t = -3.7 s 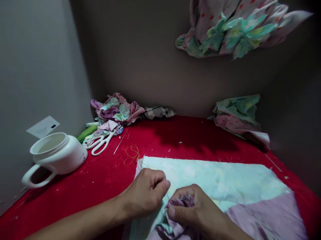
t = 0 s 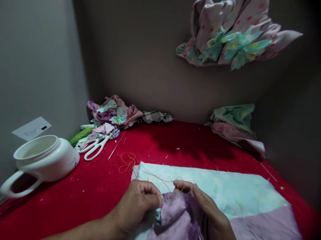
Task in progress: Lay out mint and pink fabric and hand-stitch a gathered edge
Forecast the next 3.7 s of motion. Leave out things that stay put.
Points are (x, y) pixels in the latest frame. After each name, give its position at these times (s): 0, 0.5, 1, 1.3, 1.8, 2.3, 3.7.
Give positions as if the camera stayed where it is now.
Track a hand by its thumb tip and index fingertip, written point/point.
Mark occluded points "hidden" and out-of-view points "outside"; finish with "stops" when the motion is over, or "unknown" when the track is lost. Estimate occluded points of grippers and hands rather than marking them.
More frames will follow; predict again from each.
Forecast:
lilac-pink and mint fabric: (177, 217) (174, 223) (173, 219) (172, 218) (177, 217) (174, 226) (173, 226)
left hand: (163, 201)/(160, 203) (164, 206)/(161, 206) (165, 200)/(160, 210) (165, 197)/(156, 204) (164, 199)/(158, 206) (171, 207)/(167, 210) (160, 213)/(160, 217)
right hand: (192, 183)/(177, 184) (175, 195)/(173, 191) (177, 193)/(178, 205) (180, 188)/(181, 200) (189, 181)/(182, 187) (171, 198)/(175, 182) (169, 201)/(177, 185)

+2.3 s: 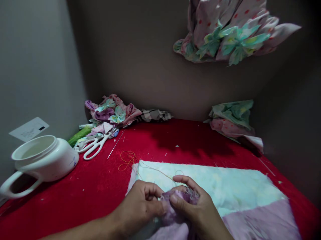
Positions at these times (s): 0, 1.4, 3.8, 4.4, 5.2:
lilac-pink and mint fabric: (173, 221) (172, 222) (173, 213) outside (191, 203)
needle with orange thread: (137, 164) (139, 163) (128, 181) (171, 210) (152, 151)
left hand: (169, 203)/(166, 206) (159, 210)/(159, 213) (130, 141)/(127, 145) (177, 192)/(174, 196) (95, 110)/(97, 106)
right hand: (170, 195)/(174, 180) (168, 198)/(176, 182) (173, 190)/(170, 188) (178, 191)/(175, 200) (189, 178)/(193, 190)

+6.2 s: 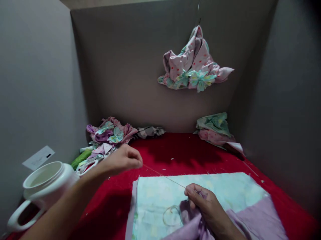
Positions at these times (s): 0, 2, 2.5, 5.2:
lilac-pink and mint fabric: (194, 224) hidden (181, 227) (190, 224)
needle with orange thread: (165, 176) (155, 183) hidden (158, 197)
left hand: (141, 166)/(140, 169) (134, 163)/(134, 167) (173, 200)/(170, 207) (137, 154)/(138, 154)

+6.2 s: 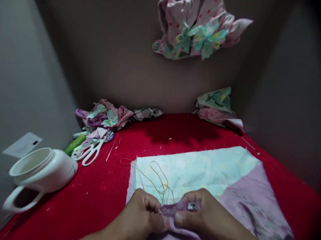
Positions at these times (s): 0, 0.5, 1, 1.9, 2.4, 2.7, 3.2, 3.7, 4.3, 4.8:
lilac-pink and mint fabric: (174, 224) (172, 219) (172, 219) (172, 214) (171, 214) (171, 215) (171, 218) (176, 218) (178, 220) (178, 220)
left hand: (169, 226)/(161, 230) (173, 214)/(169, 229) (172, 211)/(170, 230) (153, 203)/(157, 215) (152, 203)/(153, 217) (152, 205)/(152, 217) (157, 206)/(165, 208) (167, 204)/(169, 207) (171, 204)/(174, 207) (171, 206)/(172, 209)

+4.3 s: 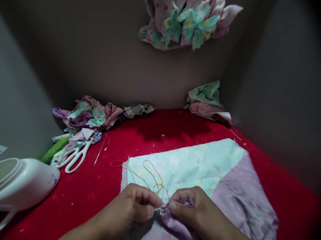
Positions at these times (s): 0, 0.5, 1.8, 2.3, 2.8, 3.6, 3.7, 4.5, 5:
lilac-pink and mint fabric: (173, 224) (173, 225) (178, 224) (177, 224) (180, 225) (179, 226) (178, 222) (177, 224) (180, 226)
needle with orange thread: (153, 180) (153, 181) hidden hidden (149, 168) (164, 195) (157, 186) (154, 183) (158, 188)
right hand: (167, 207)/(170, 216) (169, 207)/(169, 217) (167, 204)/(170, 209) (167, 203)/(170, 210) (168, 202)/(171, 206) (169, 200)/(171, 207) (169, 197)/(167, 203) (171, 210)/(162, 207) (174, 211)/(165, 213)

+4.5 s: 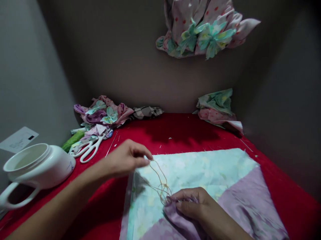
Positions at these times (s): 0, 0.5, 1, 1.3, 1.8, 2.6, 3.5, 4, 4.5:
needle with orange thread: (160, 180) (164, 186) (152, 178) (165, 188) (168, 190) (145, 157) (131, 156) stops
left hand: (149, 161)/(152, 161) (149, 172)/(155, 178) (125, 144)/(127, 142) (158, 194)/(161, 196) (165, 200)/(166, 200) (127, 129)/(121, 133) (163, 204)/(163, 202) (163, 205)/(164, 208) (158, 185)/(162, 186)
right hand: (176, 207)/(166, 204) (178, 209)/(169, 210) (178, 209)/(168, 209) (177, 209)/(168, 207) (176, 210)/(168, 208) (176, 212)/(170, 212) (175, 209)/(169, 211) (173, 202)/(179, 211) (171, 202)/(177, 215)

